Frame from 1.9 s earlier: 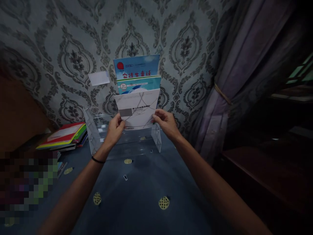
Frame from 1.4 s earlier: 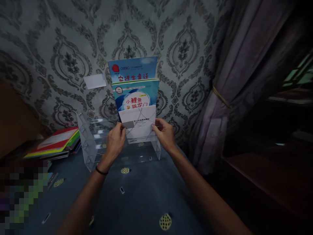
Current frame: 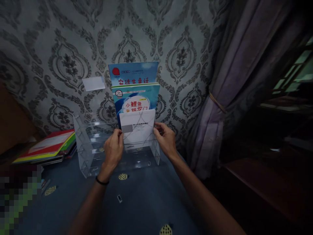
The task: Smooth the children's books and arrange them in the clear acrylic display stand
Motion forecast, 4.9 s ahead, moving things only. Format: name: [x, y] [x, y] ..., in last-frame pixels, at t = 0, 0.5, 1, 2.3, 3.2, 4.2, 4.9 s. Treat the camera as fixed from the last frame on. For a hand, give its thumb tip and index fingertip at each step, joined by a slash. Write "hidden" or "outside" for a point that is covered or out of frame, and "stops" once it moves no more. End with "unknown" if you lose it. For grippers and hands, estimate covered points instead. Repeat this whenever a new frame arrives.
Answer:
white booklet with grey line pattern: [138, 129] [138, 129] [137, 129] [140, 137] [138, 131] stops
left hand: [122, 134]/[123, 135] [122, 134]/[123, 136] [122, 134]/[122, 136] [118, 143]/[124, 141] [123, 134]/[125, 139] [119, 137]/[120, 137] [9, 200]/outside
right hand: [155, 129]/[152, 125] [155, 129]/[152, 128] [155, 128]/[154, 126] [156, 130]/[155, 130] [155, 129]/[152, 128] [157, 127]/[157, 124] [95, 220]/[87, 225]

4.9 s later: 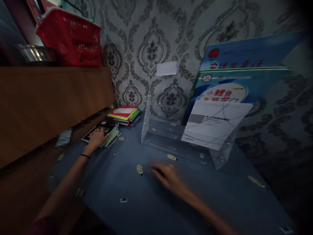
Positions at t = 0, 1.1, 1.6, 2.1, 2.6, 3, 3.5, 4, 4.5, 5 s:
black and pink book with purple burst cover: [100, 131] [102, 143] [138, 176] [149, 182] [147, 182] [146, 182] [146, 182] [144, 185] [144, 187] [144, 184]
left hand: [109, 133]/[105, 130] [98, 155]/[107, 147] [119, 196]/[135, 187] [133, 186]/[142, 175] [135, 175]/[141, 167] [136, 174]/[142, 167] [136, 172]/[137, 167] [142, 163]/[144, 164] [143, 162]/[149, 160] [144, 161]/[149, 159]
right hand: [154, 169]/[147, 168] [151, 181]/[145, 179] [153, 187]/[142, 181] [145, 188]/[139, 176] [142, 184]/[141, 169] [157, 184]/[158, 171] [164, 202]/[159, 182] [149, 178]/[145, 168] [166, 182]/[162, 173] outside/[145, 225]

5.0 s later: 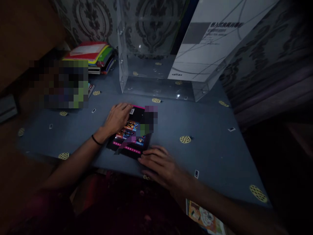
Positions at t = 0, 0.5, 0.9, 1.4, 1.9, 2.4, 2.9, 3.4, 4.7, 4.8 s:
black and pink book with purple burst cover: [132, 131] [132, 129] [132, 129] [123, 134] [125, 134] [125, 134] [125, 134] [121, 137] stops
left hand: [129, 111]/[133, 108] [121, 107]/[117, 109] [121, 107]/[119, 109] [125, 105]/[121, 105] [136, 116]/[143, 114] [137, 116]/[147, 113] [139, 118]/[146, 115] [145, 130]/[143, 119] stops
right hand: [143, 169]/[136, 160] [153, 150]/[141, 145] [149, 156]/[137, 152] [143, 163]/[133, 158] [151, 128]/[144, 126] [151, 127]/[146, 123] [152, 127]/[147, 124] [155, 125]/[149, 123] [154, 128]/[145, 122] [154, 128]/[145, 122]

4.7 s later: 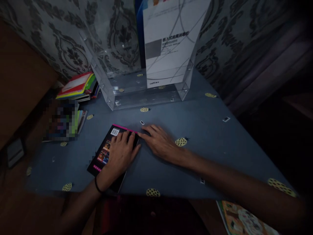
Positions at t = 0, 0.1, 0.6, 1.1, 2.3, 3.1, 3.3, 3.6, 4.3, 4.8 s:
black and pink book with purple burst cover: [115, 155] [115, 156] [117, 156] [115, 154] [115, 151] [115, 150] [114, 150] [111, 149] stops
left hand: [138, 143]/[134, 134] [138, 144]/[135, 134] [120, 131]/[117, 124] [129, 141]/[136, 133] [127, 135]/[132, 128] [126, 135]/[132, 126] [125, 133]/[130, 125] [120, 130]/[124, 122] [117, 136]/[119, 128] [134, 159]/[134, 145]
right hand: [146, 138]/[137, 135] [146, 139]/[137, 135] [146, 139]/[137, 135] [146, 138]/[138, 135] [139, 146]/[130, 141] [127, 186]/[118, 183] [126, 183]/[121, 180] [132, 170]/[125, 170] [138, 154]/[133, 152] [138, 153]/[134, 151]

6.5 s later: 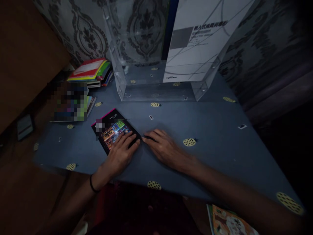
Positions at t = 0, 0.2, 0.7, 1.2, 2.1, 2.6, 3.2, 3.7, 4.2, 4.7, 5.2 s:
black and pink book with purple burst cover: [116, 134] [116, 136] [116, 135] [116, 135] [119, 130] [119, 134] [121, 153] [108, 157] [132, 151] [142, 147] [142, 147]
left hand: [133, 146]/[140, 141] [133, 146]/[140, 141] [120, 143]/[124, 137] unknown
right hand: [149, 143]/[140, 140] [148, 143]/[141, 140] [149, 143]/[140, 140] [148, 144]/[139, 141] [143, 159]/[134, 158] [140, 150]/[130, 144] [135, 141]/[130, 131] [135, 159]/[127, 140] [156, 124]/[155, 127] [155, 126]/[158, 132] [155, 126]/[158, 133]

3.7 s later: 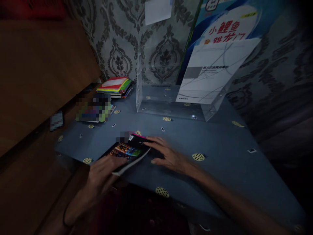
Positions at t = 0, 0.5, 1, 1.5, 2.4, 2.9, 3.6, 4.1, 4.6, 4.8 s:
black and pink book with purple burst cover: [127, 153] [150, 151] [154, 153] [153, 154] [151, 153] [149, 153] [139, 150] [137, 148] [149, 154] [149, 152]
left hand: [120, 171]/[128, 164] [127, 125]/[128, 130] [149, 149]/[152, 138] [139, 143]/[141, 133] [128, 136]/[133, 123] [131, 137]/[135, 124] [133, 139]/[137, 129] stops
right hand: [149, 161]/[142, 143] [171, 132]/[169, 135] [167, 136]/[169, 143] [167, 136]/[169, 143] [133, 151]/[126, 149] [136, 139]/[129, 135] [141, 138]/[133, 136] [143, 139]/[135, 137] [142, 136]/[134, 133] [149, 137]/[143, 134]

